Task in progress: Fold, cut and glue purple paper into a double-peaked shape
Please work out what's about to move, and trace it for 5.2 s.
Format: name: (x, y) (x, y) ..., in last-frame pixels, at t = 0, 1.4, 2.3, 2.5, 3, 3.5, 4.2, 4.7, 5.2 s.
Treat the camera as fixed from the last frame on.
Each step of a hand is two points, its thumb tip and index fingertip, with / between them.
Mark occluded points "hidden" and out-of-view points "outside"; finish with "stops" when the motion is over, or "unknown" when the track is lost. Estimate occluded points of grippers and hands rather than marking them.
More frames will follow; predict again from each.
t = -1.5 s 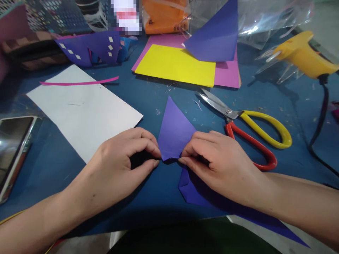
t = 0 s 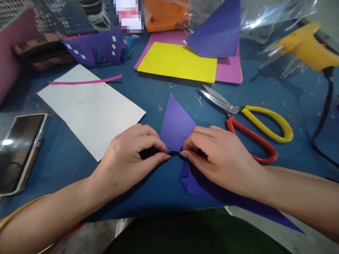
left hand: (167, 151)/(167, 154) (166, 148)/(166, 153) (168, 148)/(167, 153) (168, 147)/(167, 154) (169, 148)/(165, 154) (170, 145)/(163, 153) (170, 147)/(159, 154) stops
right hand: (182, 148)/(187, 154) (183, 148)/(186, 155) (184, 149)/(186, 156) (189, 142)/(188, 150) (184, 150)/(188, 156) (182, 150)/(189, 155) (194, 158)/(180, 154) (191, 186)/(175, 163) (195, 184)/(179, 163)

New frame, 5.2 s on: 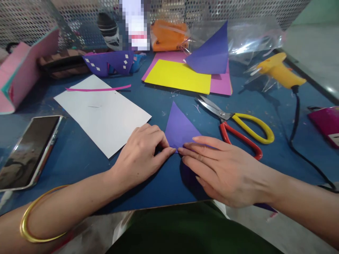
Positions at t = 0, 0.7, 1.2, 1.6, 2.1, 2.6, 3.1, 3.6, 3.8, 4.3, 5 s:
notched purple paper triangle: (191, 143) (192, 145) (193, 145) (194, 146) (194, 146) (195, 146) (194, 146) (196, 147) (195, 147) (196, 148) (197, 149)
left hand: (174, 146)/(164, 151) (162, 141)/(159, 144) (174, 169)/(176, 153) (175, 171)/(176, 151) (178, 181)/(175, 150) (177, 179)/(174, 150) (176, 173)/(175, 150) (174, 178)/(183, 157) (177, 186)/(187, 165) (178, 195)/(187, 168) (175, 195)/(184, 175)
right hand: (195, 177)/(181, 159) (198, 178)/(184, 163) (197, 180)/(182, 161) (196, 179)/(183, 159) (195, 179)/(183, 160) (199, 177)/(184, 161) (203, 173)/(184, 158) (204, 169)/(185, 156) (210, 167)/(185, 162) (213, 166)/(185, 164) (220, 176)/(188, 168)

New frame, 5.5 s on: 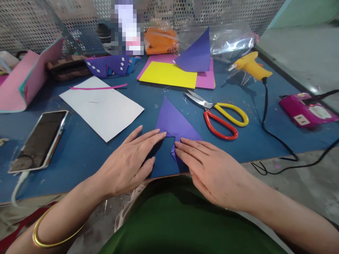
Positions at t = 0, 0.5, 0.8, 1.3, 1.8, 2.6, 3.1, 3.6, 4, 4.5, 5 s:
notched purple paper triangle: (183, 137) (182, 135) (182, 133) (179, 133) (183, 130) (184, 140) (185, 139) (184, 138) (187, 144) (184, 140) (183, 139)
yellow hot glue gun: (251, 66) (251, 66) (251, 66) (251, 66) (251, 66) (246, 63) (246, 64) (226, 93) (201, 128) (208, 134) (204, 130)
left hand: (153, 158)/(166, 137) (164, 161)/(167, 142) (165, 163)/(167, 142) (160, 158)/(164, 136) (162, 157)/(167, 137) (173, 157)/(166, 137) (174, 159)/(167, 136) (176, 160)/(166, 137) (175, 159)/(166, 137) (173, 158)/(168, 141) (174, 156)/(167, 140)
right hand: (187, 171)/(174, 152) (175, 162)/(170, 150) (173, 160)/(169, 147) (170, 160)/(163, 138) (171, 160)/(166, 137) (247, 71)/(256, 59) (239, 77)/(247, 68) unknown

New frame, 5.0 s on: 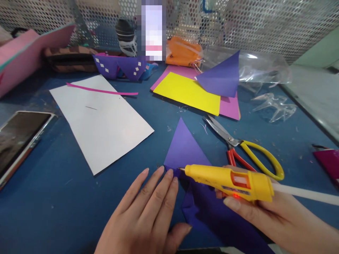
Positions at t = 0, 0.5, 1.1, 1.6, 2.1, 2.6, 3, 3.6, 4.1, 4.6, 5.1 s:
yellow hot glue gun: (234, 183) (232, 176) (231, 171) (233, 172) (238, 174) (239, 181) (246, 186) (275, 237) (271, 253) (270, 252) outside
left hand: (190, 217)/(179, 182) (184, 219)/(178, 181) (186, 219)/(178, 180) (188, 217)/(179, 181) (187, 212)/(179, 178) (189, 211)/(184, 179) (189, 211)/(185, 178) (186, 203)/(185, 178) stops
right hand: (222, 203)/(208, 182) (217, 195)/(197, 166) (219, 186)/(198, 168) (220, 188)/(200, 176) (226, 190)/(213, 188) (225, 199)/(206, 187) (229, 201)/(209, 183) outside/(244, 237) outside outside outside

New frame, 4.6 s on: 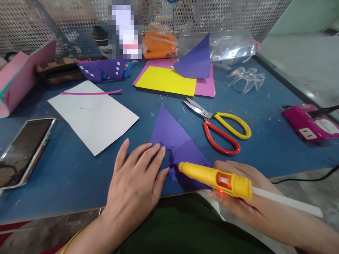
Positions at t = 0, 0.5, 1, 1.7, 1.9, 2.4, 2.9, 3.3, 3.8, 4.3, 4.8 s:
yellow hot glue gun: (220, 179) (223, 182) (223, 183) (223, 185) (225, 185) (233, 178) (235, 177) (233, 177) (244, 171) (282, 82) (258, 70)
left hand: (165, 165)/(167, 150) (165, 166)/(166, 150) (165, 166)/(167, 150) (165, 166)/(167, 149) (164, 166)/(166, 149) (163, 169)/(165, 157) (161, 182)/(174, 168) (160, 182)/(175, 168) (161, 187)/(177, 170) (162, 187)/(178, 171) (160, 187)/(180, 170)
right hand: (217, 189)/(212, 190) (218, 189)/(221, 196) (218, 190)/(218, 194) (218, 191)/(216, 194) (217, 193)/(218, 196) (221, 189)/(216, 188) (220, 188)/(214, 182) (219, 186)/(215, 186) (231, 181)/(217, 174) (260, 94)/(264, 96) (248, 81)/(256, 73)

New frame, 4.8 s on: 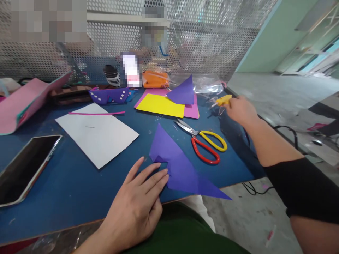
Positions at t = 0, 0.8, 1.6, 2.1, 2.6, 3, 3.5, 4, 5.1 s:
left hand: (159, 193)/(175, 177) (160, 192)/(174, 177) (159, 193)/(172, 180) (160, 193)/(169, 180) (163, 195)/(169, 181) (158, 188)/(167, 175) (166, 185)/(167, 163) (164, 187)/(169, 163) (166, 171)/(166, 160)
right hand: (221, 108)/(226, 103) (227, 113)/(232, 110) (188, 178)/(170, 170) (185, 185)/(171, 174) (186, 182)/(173, 178) (184, 185)/(172, 179) stops

